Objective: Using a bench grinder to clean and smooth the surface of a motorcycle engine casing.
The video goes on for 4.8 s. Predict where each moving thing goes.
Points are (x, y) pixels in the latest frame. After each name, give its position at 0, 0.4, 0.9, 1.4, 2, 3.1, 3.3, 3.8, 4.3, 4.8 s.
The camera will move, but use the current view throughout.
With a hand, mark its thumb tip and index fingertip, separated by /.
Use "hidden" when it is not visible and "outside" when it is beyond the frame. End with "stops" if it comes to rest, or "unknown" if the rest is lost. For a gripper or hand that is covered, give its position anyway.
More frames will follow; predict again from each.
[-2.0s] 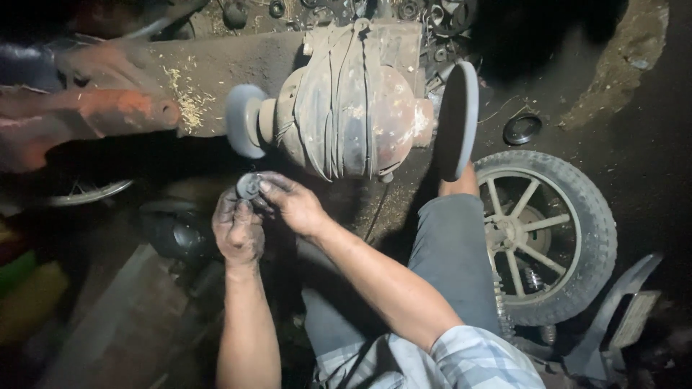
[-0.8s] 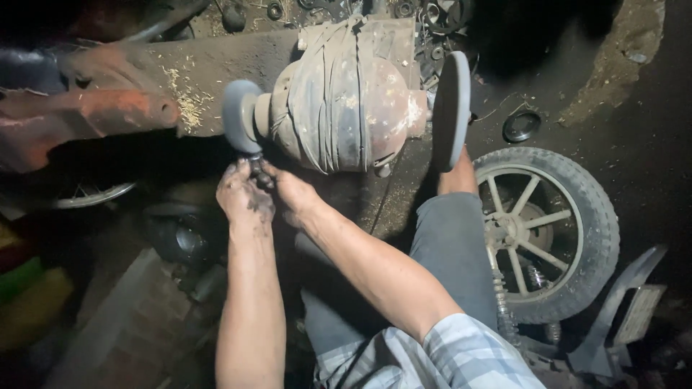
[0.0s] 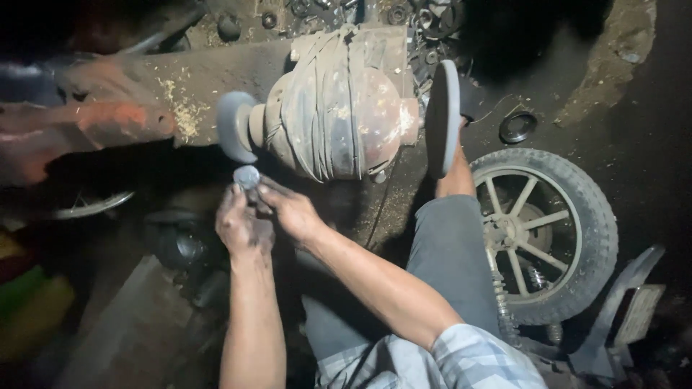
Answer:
small round metal cap: (247, 177) (261, 201) (554, 117) hidden hidden hidden hidden hidden hidden hidden
motorcycle engine side cover: hidden outside outside outside outside outside outside (239, 293) (242, 224) (221, 197)
left hand: (240, 182)/(245, 186) (274, 219)/(264, 208) (430, 226)/(422, 217) (409, 215)/(397, 212) (368, 233)/(366, 231) unknown
right hand: (255, 188)/(258, 194) (282, 216)/(283, 214) (541, 127)/(550, 124) outside outside outside outside (314, 276)/(300, 200) (286, 217)/(294, 197) (260, 188)/(265, 192)

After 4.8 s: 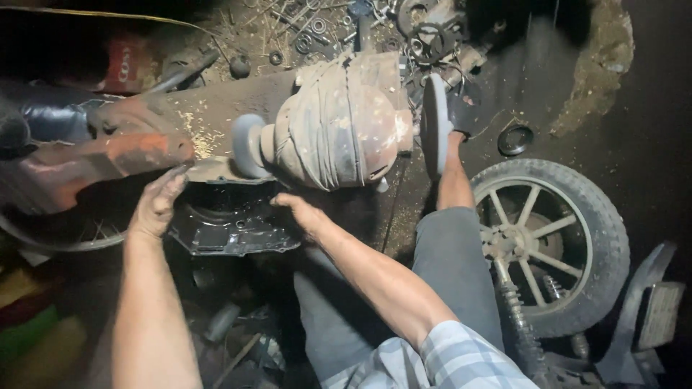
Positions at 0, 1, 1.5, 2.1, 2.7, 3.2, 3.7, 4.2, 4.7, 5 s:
motorcycle engine side cover: (232, 207) (249, 207) (231, 208) (259, 209) (237, 213) (238, 212) (265, 217) (252, 216) (256, 222) (264, 221)
left hand: (183, 179)/(190, 168) (211, 194)/(210, 166) (189, 181)/(191, 164) (215, 216)/(212, 171) (202, 167)/(203, 168) (207, 167)/(197, 160) (242, 220)/(222, 179) (235, 191)/(228, 166) (223, 252)/(202, 195) (232, 249)/(211, 195)
right hand: (268, 199)/(273, 205) (303, 212)/(297, 202) (288, 220)/(276, 215) (303, 233)/(315, 225) (294, 220)/(281, 207) (288, 207)/(285, 204) (309, 223)/(308, 226) (292, 218)/(292, 219) (309, 249)/(315, 222) (306, 245)/(329, 206)

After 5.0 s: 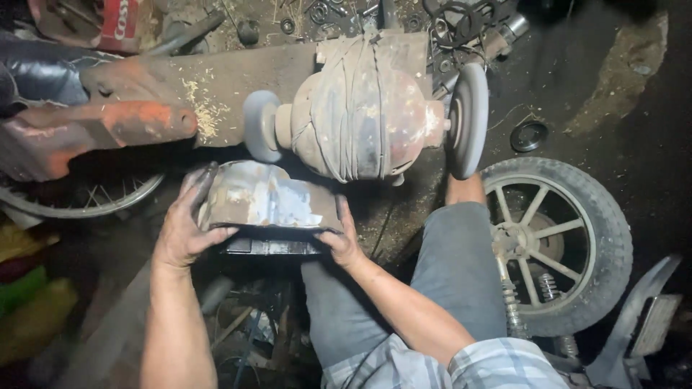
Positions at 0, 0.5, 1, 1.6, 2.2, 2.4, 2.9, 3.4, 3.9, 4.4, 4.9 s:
motorcycle engine side cover: (270, 205) (267, 196) (269, 202) (268, 207) (253, 202) (270, 205) (267, 204) (293, 213) (293, 211) (289, 218) (294, 219)
left hand: (236, 233)/(215, 174) (232, 190)/(222, 149) (241, 182)/(233, 146) (247, 185)/(236, 155) (244, 163)/(237, 157) (247, 190)/(239, 160) (229, 159)/(226, 158) (256, 170)/(250, 170) (247, 166)/(241, 166) (254, 166)/(246, 162) (284, 251)/(261, 231)
right hand: (311, 232)/(336, 192) (304, 200)/(303, 203) (304, 204)/(315, 201) (313, 212)/(312, 210) (303, 201)/(300, 205) (313, 210)/(322, 199) (305, 215)/(338, 201) (327, 230)/(345, 204) (320, 228)/(350, 203) (324, 237)/(345, 213) (345, 247)/(344, 211)

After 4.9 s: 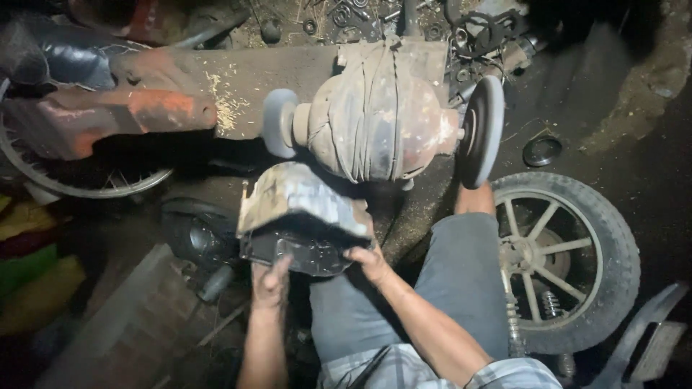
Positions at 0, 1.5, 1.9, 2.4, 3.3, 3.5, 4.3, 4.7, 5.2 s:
motorcycle engine side cover: (303, 218) (276, 205) (267, 204) (283, 205) (267, 210) (274, 215) (284, 200) (264, 198) (267, 194)
left hand: (291, 248)/(271, 227) (251, 198)/(243, 191) (245, 187)/(237, 195) (250, 211)/(247, 213) (240, 204)/(236, 210) (248, 193)/(240, 201) (262, 205)/(258, 180) (252, 176)/(251, 160) (252, 175)/(252, 155)
right hand: (350, 249)/(352, 214) (301, 222)/(307, 209) (297, 216)/(302, 214) (306, 232)/(324, 208) (294, 218)/(305, 215) (302, 213)/(301, 218) (302, 219)/(318, 215) (285, 196)/(293, 197) (288, 194)/(292, 199)

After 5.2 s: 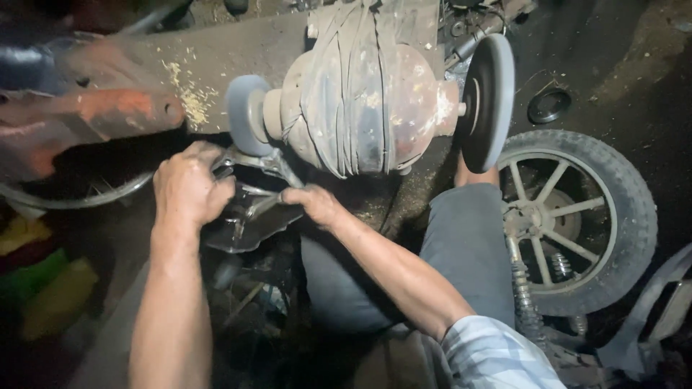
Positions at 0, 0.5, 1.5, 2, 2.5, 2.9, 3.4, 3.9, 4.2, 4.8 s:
motorcycle engine side cover: (251, 198) (267, 196) (257, 206) (237, 186) (231, 193) (247, 192) (252, 186) (254, 196) (232, 173) (274, 203)
left hand: (230, 181)/(227, 156) (241, 184)/(233, 155) (185, 227)/(183, 213) (177, 189)/(172, 163) (175, 179)/(171, 164) (205, 175)/(202, 155) (201, 172)/(193, 156) (201, 178)/(181, 172) (164, 156)/(167, 153) (226, 183)/(200, 176)
right hand: (274, 194)/(281, 196) (295, 206)/(301, 207) (303, 228)/(301, 204) (292, 185)/(291, 185) (288, 194)/(285, 198) (308, 205)/(299, 196) (313, 210)/(316, 205) (313, 216)/(307, 201) (300, 208)/(301, 203) (322, 224)/(322, 214)

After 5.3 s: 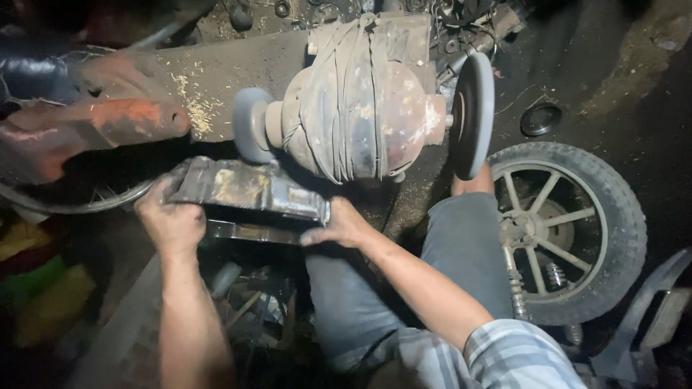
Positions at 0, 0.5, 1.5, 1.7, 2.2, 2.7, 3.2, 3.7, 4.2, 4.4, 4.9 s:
motorcycle engine side cover: (249, 198) (244, 181) (248, 185) (261, 191) (285, 204) (272, 198) (289, 201) (280, 197) (271, 197) (271, 192) (253, 181)
left hand: (192, 179)/(194, 172) (183, 152)/(191, 135) (196, 158)/(182, 124) (206, 158)/(193, 131) (243, 168)/(241, 165) (219, 158)/(212, 146) (242, 181)/(235, 167) (232, 170)/(227, 159) (222, 177)/(218, 177) (223, 174)/(214, 173) (211, 155)/(204, 159)
right hand: (297, 243)/(314, 215) (292, 214)/(289, 202) (298, 210)/(306, 215) (296, 215)/(296, 208) (321, 238)/(347, 198) (303, 211)/(315, 203) (327, 232)/(347, 198) (320, 229)/(336, 204) (319, 245)/(350, 192) (314, 243)/(344, 192) (303, 229)/(326, 205)

